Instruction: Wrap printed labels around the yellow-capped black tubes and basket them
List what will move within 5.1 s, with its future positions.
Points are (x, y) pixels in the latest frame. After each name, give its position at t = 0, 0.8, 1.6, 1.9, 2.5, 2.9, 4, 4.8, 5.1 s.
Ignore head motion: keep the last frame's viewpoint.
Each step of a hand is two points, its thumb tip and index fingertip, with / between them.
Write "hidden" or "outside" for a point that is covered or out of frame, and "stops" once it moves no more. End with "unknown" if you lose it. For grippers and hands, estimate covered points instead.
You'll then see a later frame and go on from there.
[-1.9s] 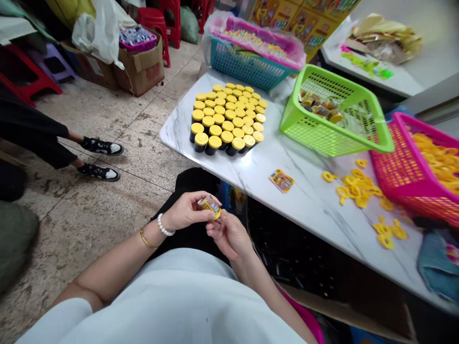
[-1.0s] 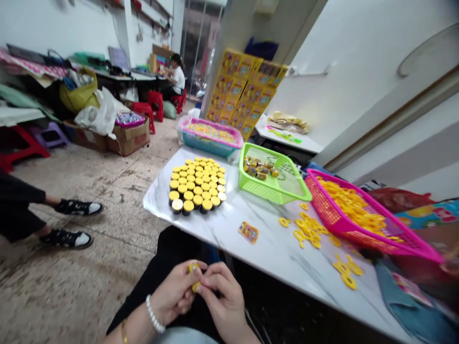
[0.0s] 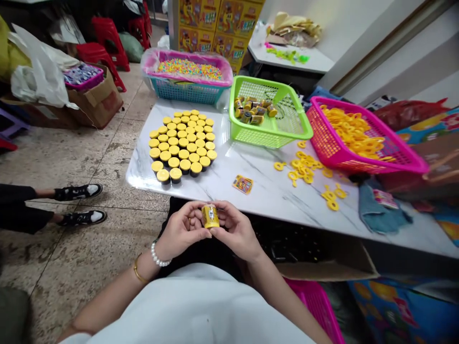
yellow-capped tube with printed label: (210, 216) (210, 231) (207, 240) (205, 236) (201, 235) (201, 242) (207, 211) (201, 214) (201, 215)
left hand: (214, 235)/(209, 208) (211, 246)/(208, 220) (207, 248)/(207, 229) (207, 247)/(202, 233) (199, 237)/(200, 228) (201, 240)/(200, 238) (207, 220)/(212, 216) (200, 213)/(192, 217) (194, 212)/(189, 218)
right hand: (209, 231)/(210, 210) (207, 244)/(215, 221) (210, 232)/(204, 240) (202, 237)/(203, 233) (204, 224)/(203, 233) (199, 226)/(204, 238) (215, 221)/(216, 215) (209, 224)/(209, 210) (209, 226)/(210, 215)

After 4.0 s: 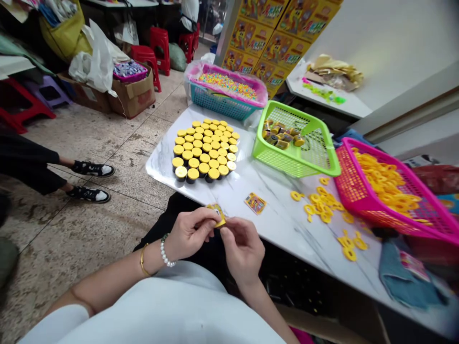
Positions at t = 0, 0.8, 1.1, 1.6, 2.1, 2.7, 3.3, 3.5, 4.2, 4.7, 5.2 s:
yellow-capped tube with printed label: (217, 215) (209, 217) (209, 218) (207, 219) (200, 231) (268, 183) hidden hidden hidden hidden hidden
printed yellow label sleeve: (255, 203) (255, 203) (255, 203) (255, 203) (255, 203) (255, 203) (252, 200) (253, 203) (195, 229) (188, 227) (184, 228)
left hand: (215, 223)/(220, 221) (208, 215)/(198, 217) (203, 212)/(195, 217) (202, 218)/(195, 222) (210, 231)/(202, 232) (203, 230)/(204, 228) (198, 227)/(193, 231) (215, 217)/(210, 216) (181, 226)/(183, 234) (183, 225)/(182, 227) (174, 231)/(177, 230)
right hand: (221, 227)/(225, 221) (214, 229)/(218, 214) (213, 231)/(217, 220) (210, 232)/(215, 222) (202, 243)/(208, 233) (268, 189)/(273, 180) (256, 200)/(255, 205) (253, 204)/(249, 204) (198, 223)/(194, 236) (191, 228)/(187, 235) (187, 229)/(184, 237)

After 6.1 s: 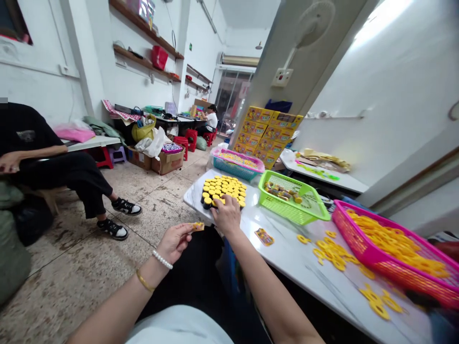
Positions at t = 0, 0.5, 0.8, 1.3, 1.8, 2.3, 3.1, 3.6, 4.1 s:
printed yellow label sleeve: (197, 226) (200, 216) (204, 218) (206, 224) (201, 240) (202, 243) (201, 250) (197, 257) (200, 265)
yellow-capped black tube: (216, 202) (219, 208) (216, 218) (217, 227) (209, 239) (206, 246) (205, 253) (200, 258) (202, 270)
left hand: (195, 224)/(196, 224) (196, 217)/(197, 216) (200, 217)/(200, 216) (202, 220)/(203, 221) (202, 231)/(202, 229) (209, 251)/(205, 242) (206, 257)/(208, 248) (200, 259)/(203, 256) (203, 258)/(200, 268)
right hand: (214, 205)/(215, 200) (217, 209)/(220, 203) (216, 216)/(218, 214) (212, 229)/(219, 222) (208, 244)/(212, 232) (204, 257)/(209, 245) (205, 262)/(208, 251) (199, 266)/(201, 257) (204, 271)/(205, 265)

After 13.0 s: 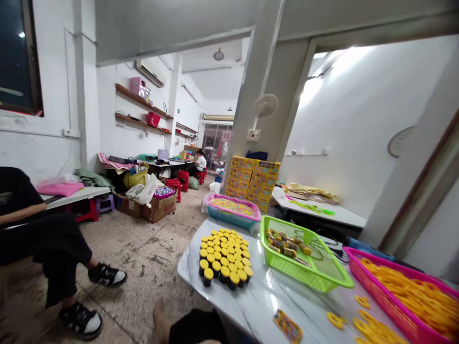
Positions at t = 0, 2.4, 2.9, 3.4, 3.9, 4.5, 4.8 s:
printed yellow label sleeve: (288, 326) (288, 326) (288, 326) outside outside (188, 332) (194, 316)

